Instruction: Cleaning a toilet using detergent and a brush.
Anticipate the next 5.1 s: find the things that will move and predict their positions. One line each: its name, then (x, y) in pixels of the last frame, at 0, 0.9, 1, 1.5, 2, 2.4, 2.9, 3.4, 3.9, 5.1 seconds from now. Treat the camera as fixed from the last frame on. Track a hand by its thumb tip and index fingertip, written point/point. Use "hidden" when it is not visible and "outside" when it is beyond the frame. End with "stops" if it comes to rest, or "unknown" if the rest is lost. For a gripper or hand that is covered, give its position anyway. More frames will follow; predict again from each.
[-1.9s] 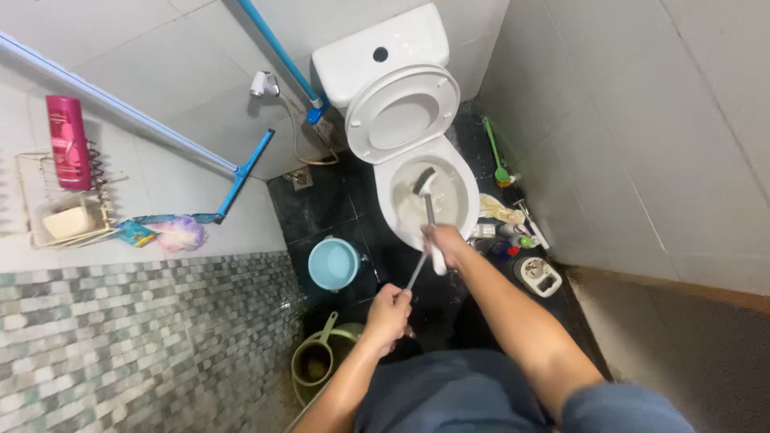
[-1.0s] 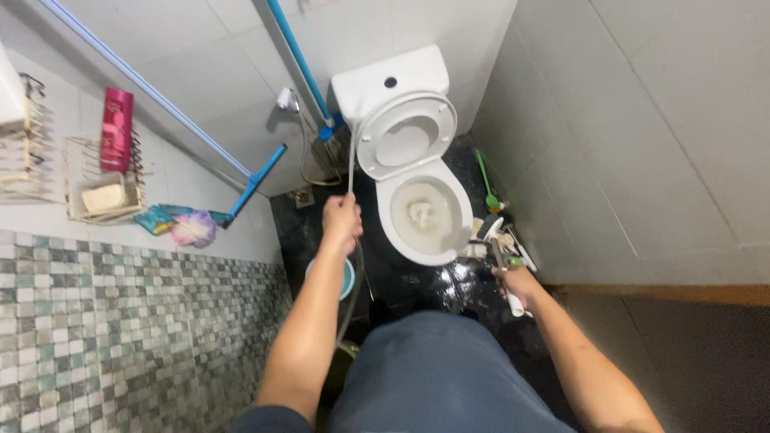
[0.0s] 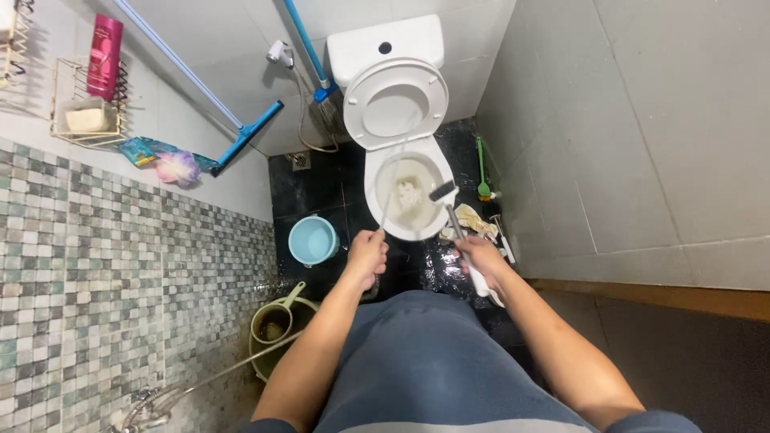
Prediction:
toilet brush with metal and white handle: (460, 235) (492, 228) (496, 223) (493, 212) (496, 227) stops
water hose with metal nozzle: (379, 235) (376, 234) (387, 230) (396, 233) (403, 239) (406, 242) (399, 230) (394, 231) (338, 313) (302, 378)
left hand: (381, 230)/(382, 238) (380, 231)/(381, 238) (390, 225)/(391, 232) (398, 231)/(398, 235) (404, 238)/(406, 243) (406, 237)/(406, 242) (396, 210)/(403, 212) (388, 227)/(388, 232) (340, 315)/(347, 314) (307, 382)/(314, 381)
right hand: (456, 241)/(455, 246) (489, 238)/(492, 233) (498, 231)/(501, 221) (497, 217)/(503, 217) (484, 215)/(484, 214) (407, 205)/(404, 211) (399, 231)/(394, 238) (399, 226)/(397, 232) (335, 296)/(343, 299) (300, 317)/(308, 323)

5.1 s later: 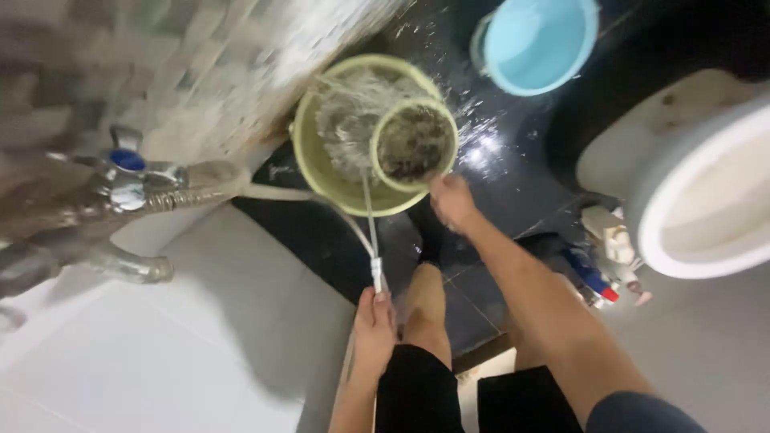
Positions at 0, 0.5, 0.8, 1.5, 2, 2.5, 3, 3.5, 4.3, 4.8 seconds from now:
water hose with metal nozzle: (377, 277) (588, 345) (713, 381) outside (707, 398) (429, 338) (383, 173) (374, 156) hidden hidden
stained yellow-green water dipper: (414, 144) (711, 295) outside outside outside (759, 297) (461, 178) (408, 122) (434, 141) outside
left hand: (383, 295)/(391, 302) (579, 370)/(574, 374) (703, 398)/(683, 397) outside (693, 415)/(671, 417) (417, 369)/(404, 365) (377, 186)/(369, 173) (376, 172)/(365, 160) (388, 233)/(378, 217) (663, 345)/(656, 313)
right hand: (434, 176)/(433, 195) (687, 329)/(656, 337) (769, 368)/(734, 374) outside outside (687, 362)/(706, 342) (461, 252)/(469, 246) (428, 174)/(434, 164) (455, 180)/(460, 203) outside

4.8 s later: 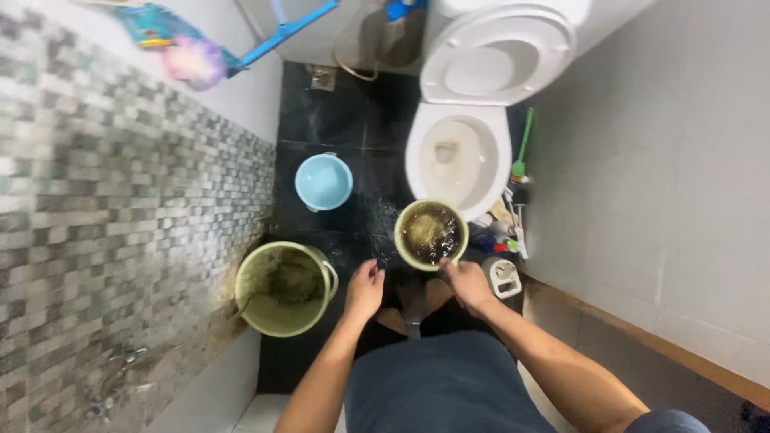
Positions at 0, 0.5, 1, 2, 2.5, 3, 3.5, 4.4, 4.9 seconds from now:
stained yellow-green water dipper: (431, 235) (525, 207) (562, 175) (568, 131) (343, 261) (285, 306) (273, 275) (322, 277) (467, 225)
left hand: (383, 270)/(375, 260) (490, 217)/(479, 204) (512, 192)/(500, 179) (480, 208)/(473, 197) (360, 294)/(379, 306) (317, 321)/(338, 325) (295, 312)/(302, 313) (321, 313)/(322, 309) (442, 228)/(433, 208)
right hand: (442, 260)/(446, 281) (528, 233)/(531, 243) (558, 212)/(563, 217) (547, 200)/(545, 199) (366, 327)/(367, 325) (318, 335)/(330, 337) (299, 278)/(302, 274) (340, 294)/(344, 297) (467, 260)/(465, 267)

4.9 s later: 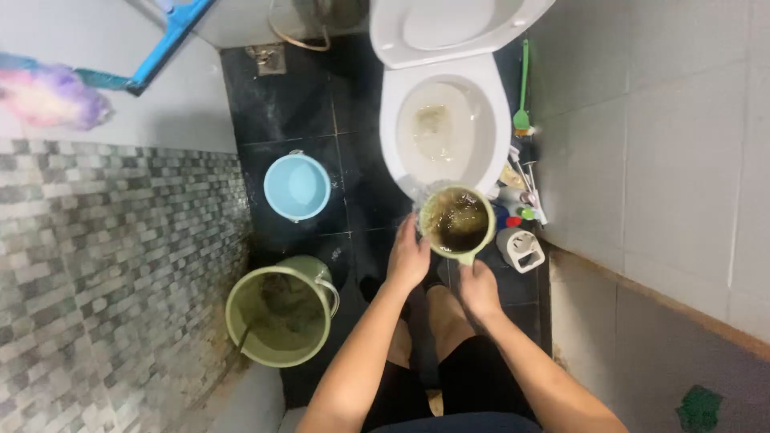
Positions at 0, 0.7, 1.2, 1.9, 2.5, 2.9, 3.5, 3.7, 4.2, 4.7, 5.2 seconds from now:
stained yellow-green water dipper: (457, 221) (559, 132) (497, 154) (382, 244) (389, 253) (393, 253) (418, 262) (396, 263) (376, 275) (343, 290) (287, 329)
blue toilet cleaner bottle: (499, 216) (499, 216) (499, 216) (499, 216) (499, 216) (499, 216) (499, 216) (499, 216) (501, 219) (467, 242) (282, 315)
red bottle cap: (513, 221) (513, 221) (513, 221) (513, 221) (513, 221) (513, 221) (513, 221) (513, 221) (518, 230) (488, 252) (302, 321)
left hand: (424, 237)/(409, 213) (515, 160)/(500, 132) (518, 183)/(515, 164) (378, 270)/(383, 260) (381, 279)/(384, 268) (393, 281)/(397, 271) (430, 277)/(431, 269) (417, 272)/(413, 272) (402, 277)/(401, 272) (368, 298)/(363, 308) (286, 341)/(285, 343)
right hand: (463, 267)/(463, 274) (551, 173)/(561, 175) (493, 198)/(486, 197) (383, 290)/(393, 275) (381, 303)/(388, 287) (395, 303)/(405, 290) (488, 262)/(507, 262) (491, 229)/(508, 235) (496, 221)/(516, 226) (469, 256)/(483, 244) (305, 323)/(293, 302)

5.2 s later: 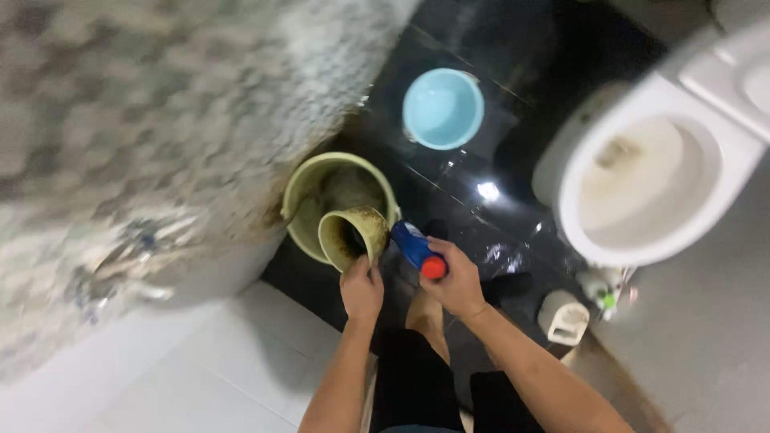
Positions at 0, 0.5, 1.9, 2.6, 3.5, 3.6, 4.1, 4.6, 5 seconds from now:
stained yellow-green water dipper: (353, 238) (333, 227) stops
blue toilet cleaner bottle: (413, 245) (356, 252) outside outside (747, 296) (762, 290) outside (737, 289) outside
red bottle cap: (433, 268) (374, 244) outside hidden (750, 321) (747, 316) (765, 290) (756, 294) (725, 295)
left hand: (374, 261)/(370, 262) (357, 273)/(326, 229) outside outside (769, 278)/(707, 308) (767, 274)/(705, 303) outside/(720, 279) outside/(713, 280) (743, 257)/(682, 284)
right hand: (425, 269)/(433, 243) (362, 265)/(363, 227) outside outside (745, 296)/outside (757, 283)/outside outside (734, 282)/(758, 270) outside

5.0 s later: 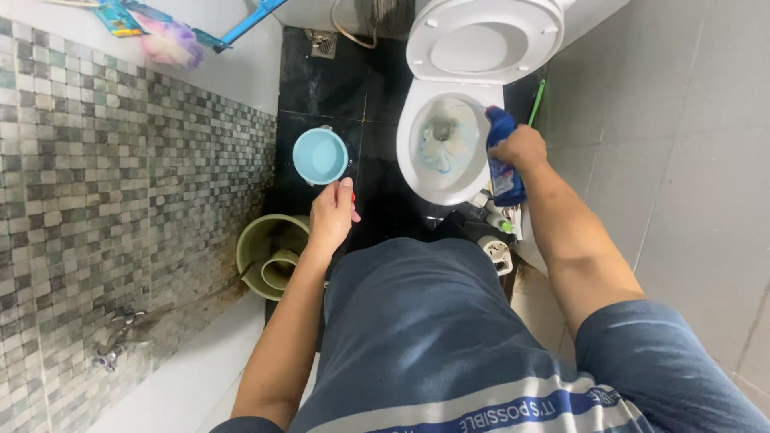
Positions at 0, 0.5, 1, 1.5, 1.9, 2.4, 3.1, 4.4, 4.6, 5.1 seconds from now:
blue toilet cleaner bottle: (504, 159) (482, 213) (494, 190) (536, 205) (531, 220) (529, 222) (522, 221) (527, 215) (502, 210) (444, 220)
red bottle cap: (353, 197) (363, 191) (439, 152) (555, 178) (549, 201) (546, 202) (551, 199) (557, 181) (526, 184) (473, 208)
left hand: (348, 180)/(352, 201) (362, 176)/(362, 191) (451, 169)/(444, 139) (575, 206)/(563, 168) (544, 219)/(580, 170) (551, 216)/(568, 178) (545, 214)/(569, 159) (504, 256)/(522, 183) (482, 228)/(484, 188) (432, 235)/(445, 200)
right hand: (491, 152)/(512, 141) (468, 215)/(481, 198) (477, 197)/(504, 167) (507, 218)/(547, 188) (503, 232)/(541, 198) (497, 235)/(537, 201) (493, 234)/(536, 199) (498, 233)/(540, 187) (481, 233)/(521, 189) (452, 223)/(468, 194)

